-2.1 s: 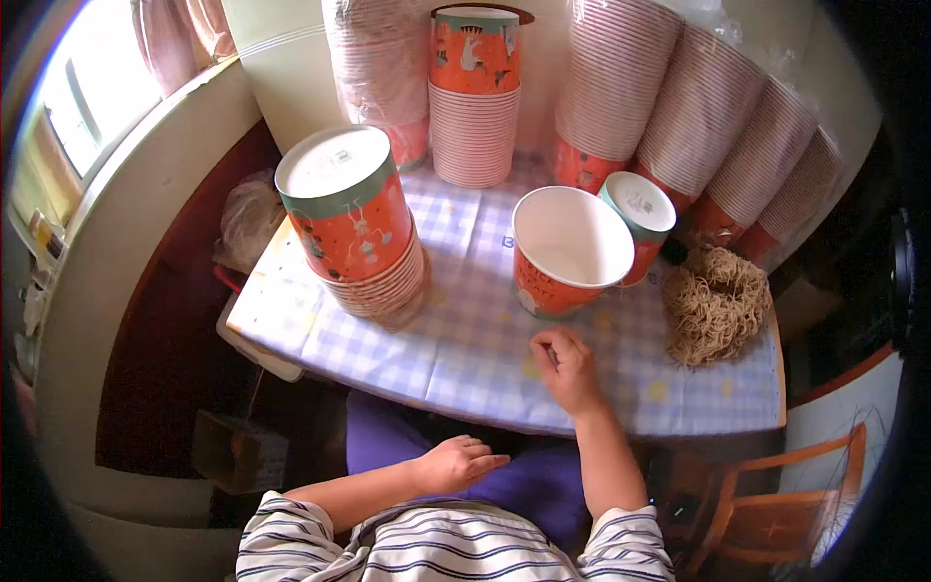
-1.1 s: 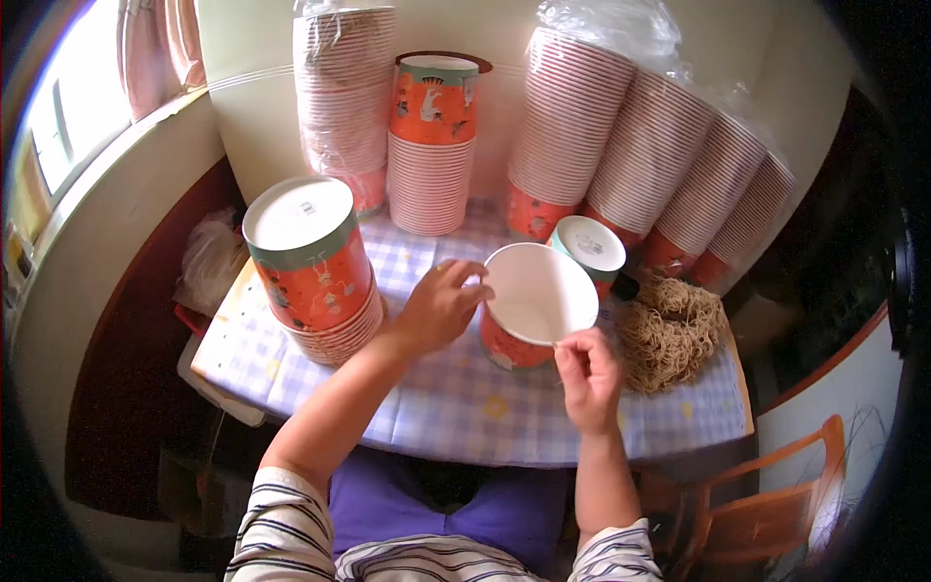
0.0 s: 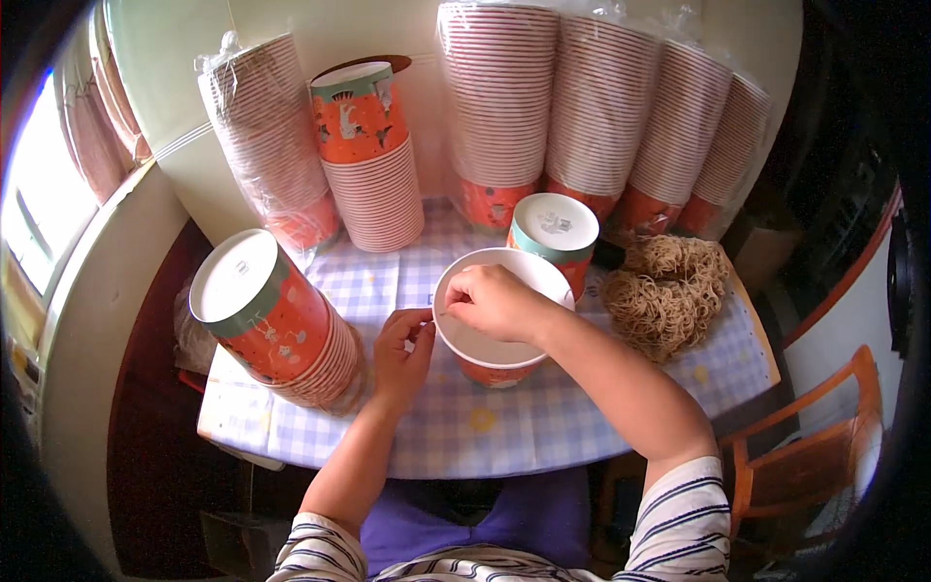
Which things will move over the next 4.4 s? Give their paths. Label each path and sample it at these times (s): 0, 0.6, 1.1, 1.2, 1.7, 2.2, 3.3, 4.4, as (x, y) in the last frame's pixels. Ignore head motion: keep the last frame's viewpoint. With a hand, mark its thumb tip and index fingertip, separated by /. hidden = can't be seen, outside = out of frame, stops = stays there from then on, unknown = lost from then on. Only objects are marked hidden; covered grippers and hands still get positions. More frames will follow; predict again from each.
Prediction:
orange paper bucket with white interior: (500, 323) (501, 324) (502, 324) (502, 324) (504, 322) (490, 311) (469, 315) (469, 315)
piece of tan twine: (442, 313) (441, 313) (441, 313) (442, 313) (441, 312) (455, 347) (454, 377) (457, 380)
right hand: (453, 308)/(452, 304) (450, 306)/(446, 305) (449, 308)/(451, 306) (449, 308)/(449, 307) (448, 309)/(447, 305) (487, 371)/(474, 336) (454, 401)/(451, 399) (457, 401)/(455, 401)

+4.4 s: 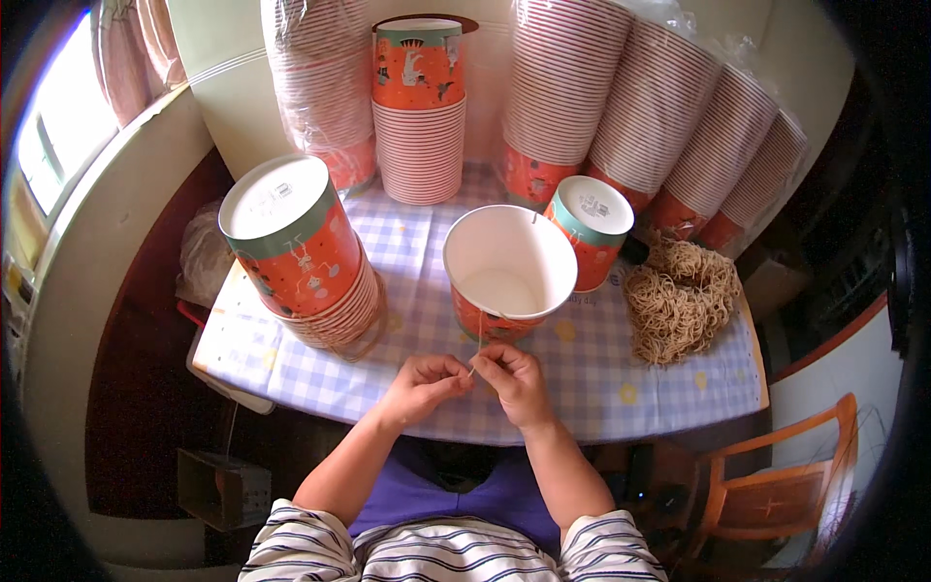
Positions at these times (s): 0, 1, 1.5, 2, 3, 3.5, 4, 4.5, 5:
left hand: (464, 379)/(468, 381) (459, 374)/(459, 373) (469, 384)/(464, 368) (461, 374)/(462, 380) (449, 365)/(447, 368) (449, 368)/(447, 363) (446, 371)/(447, 363) (458, 343)/(467, 323) (476, 337)/(478, 316)
right hand: (479, 360)/(475, 361) (476, 363)/(475, 367) (478, 361)/(475, 366) (473, 366)/(472, 370) (466, 362)/(465, 354) (465, 363)/(466, 356) (465, 364)/(468, 356) (481, 347)/(483, 346) (485, 331)/(485, 328)

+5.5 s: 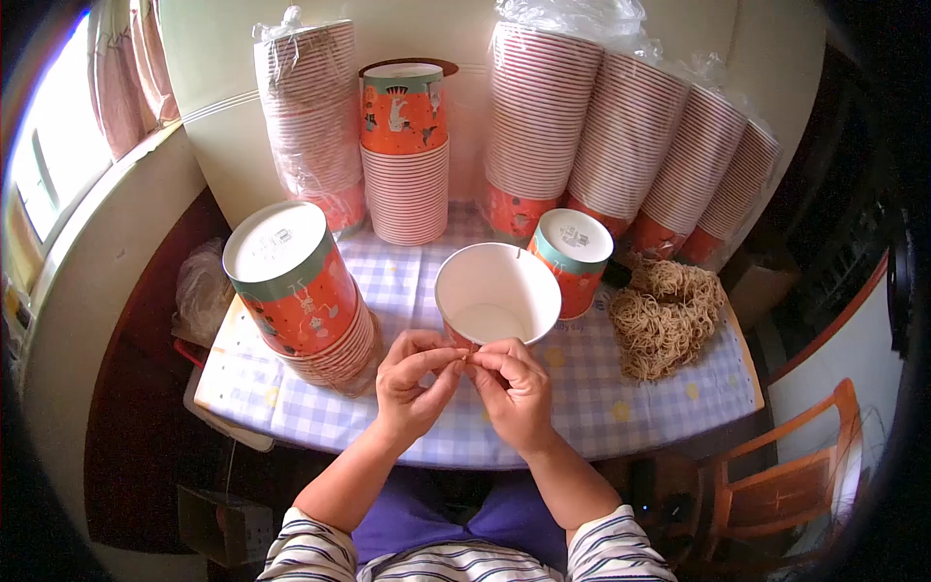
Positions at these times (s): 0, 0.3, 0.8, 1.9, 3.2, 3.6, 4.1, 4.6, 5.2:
piece of tan twine: (467, 356) (468, 357) (479, 345) (503, 337) (469, 328) (480, 324) (476, 328) (479, 334) (482, 337)
left hand: (458, 364)/(463, 348) (464, 368)/(465, 349) (443, 334)/(447, 328) (470, 317)/(470, 299) (477, 349)/(488, 346) (457, 348)/(468, 343) (460, 352)/(469, 344) (471, 369)/(472, 357) (479, 370)/(474, 360)
right hand: (470, 366)/(472, 359) (471, 365)/(475, 358) (505, 356)/(509, 337) (524, 328)/(536, 330) (472, 322)/(465, 311) (495, 357)/(494, 344) (487, 354)/(492, 351) (496, 367)/(501, 366) (502, 376)/(506, 377)

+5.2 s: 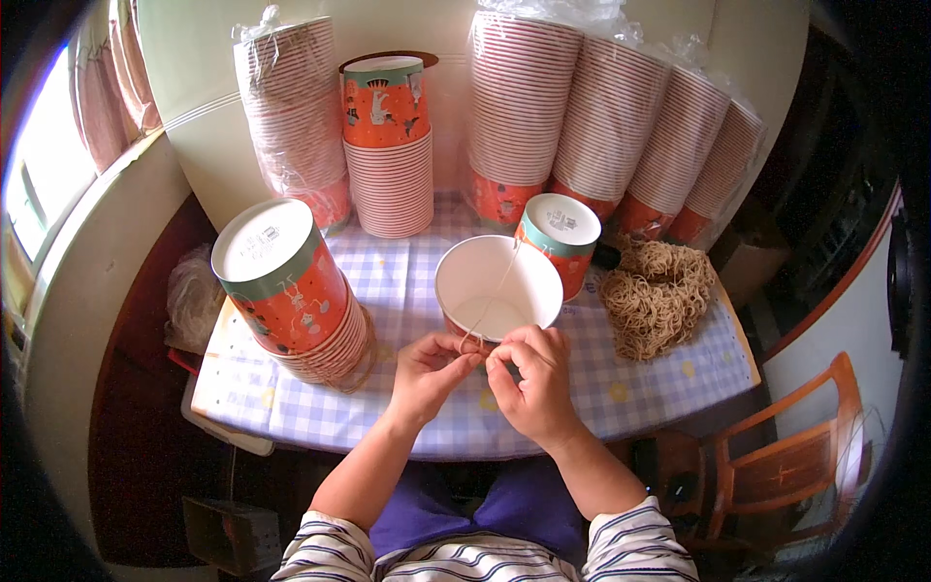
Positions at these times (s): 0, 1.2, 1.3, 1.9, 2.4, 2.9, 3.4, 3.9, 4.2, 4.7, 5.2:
right hand: (496, 362)/(501, 362) (498, 368)/(500, 354) (494, 364)/(494, 352) (507, 371)/(519, 380) (494, 370)/(497, 353) (493, 361)/(494, 356) (494, 355)/(495, 350) (491, 363)/(492, 357) (488, 362)/(489, 355) (480, 359)/(481, 350) (475, 370)/(492, 345)

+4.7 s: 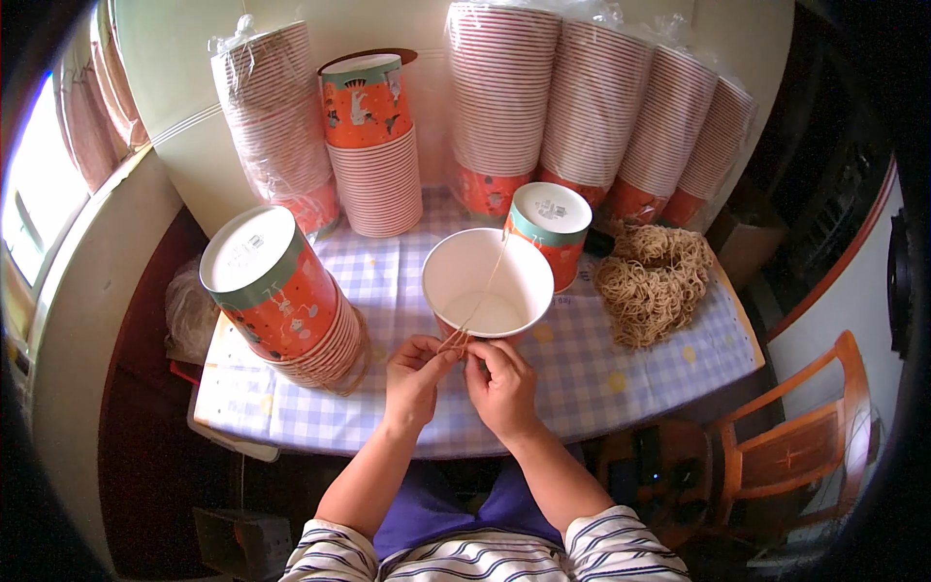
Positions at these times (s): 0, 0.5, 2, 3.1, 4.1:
right hand: (473, 355)/(473, 346) (468, 367)/(484, 340) (489, 364)/(491, 355) (479, 354)/(472, 363) (485, 357)/(482, 371)

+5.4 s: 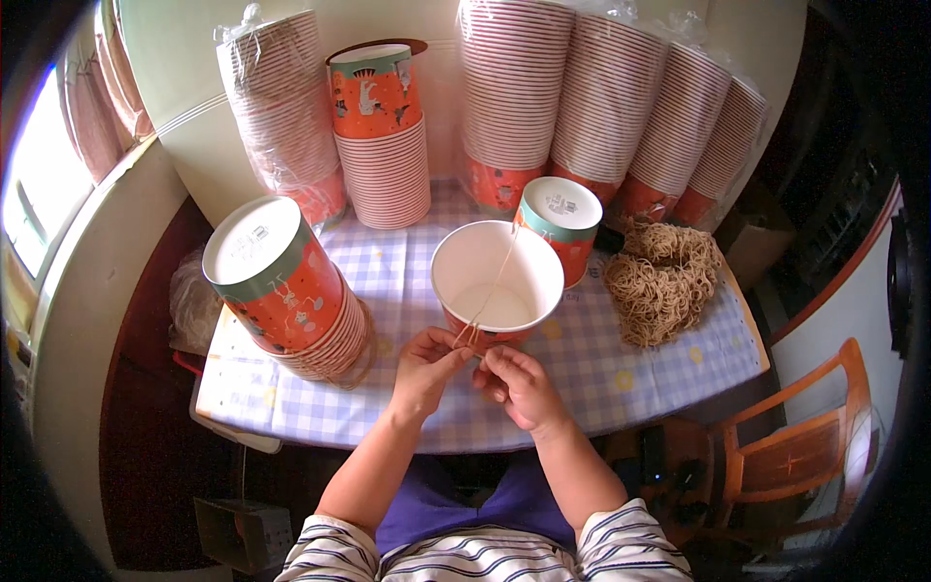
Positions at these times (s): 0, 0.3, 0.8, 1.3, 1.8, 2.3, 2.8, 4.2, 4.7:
right hand: (489, 355)/(479, 362) (478, 370)/(493, 348) (484, 355)/(485, 358) (485, 353)/(476, 361) (492, 350)/(483, 360) (492, 352)/(484, 363) (487, 368)/(496, 354) (479, 352)/(483, 341) (477, 349)/(478, 340)

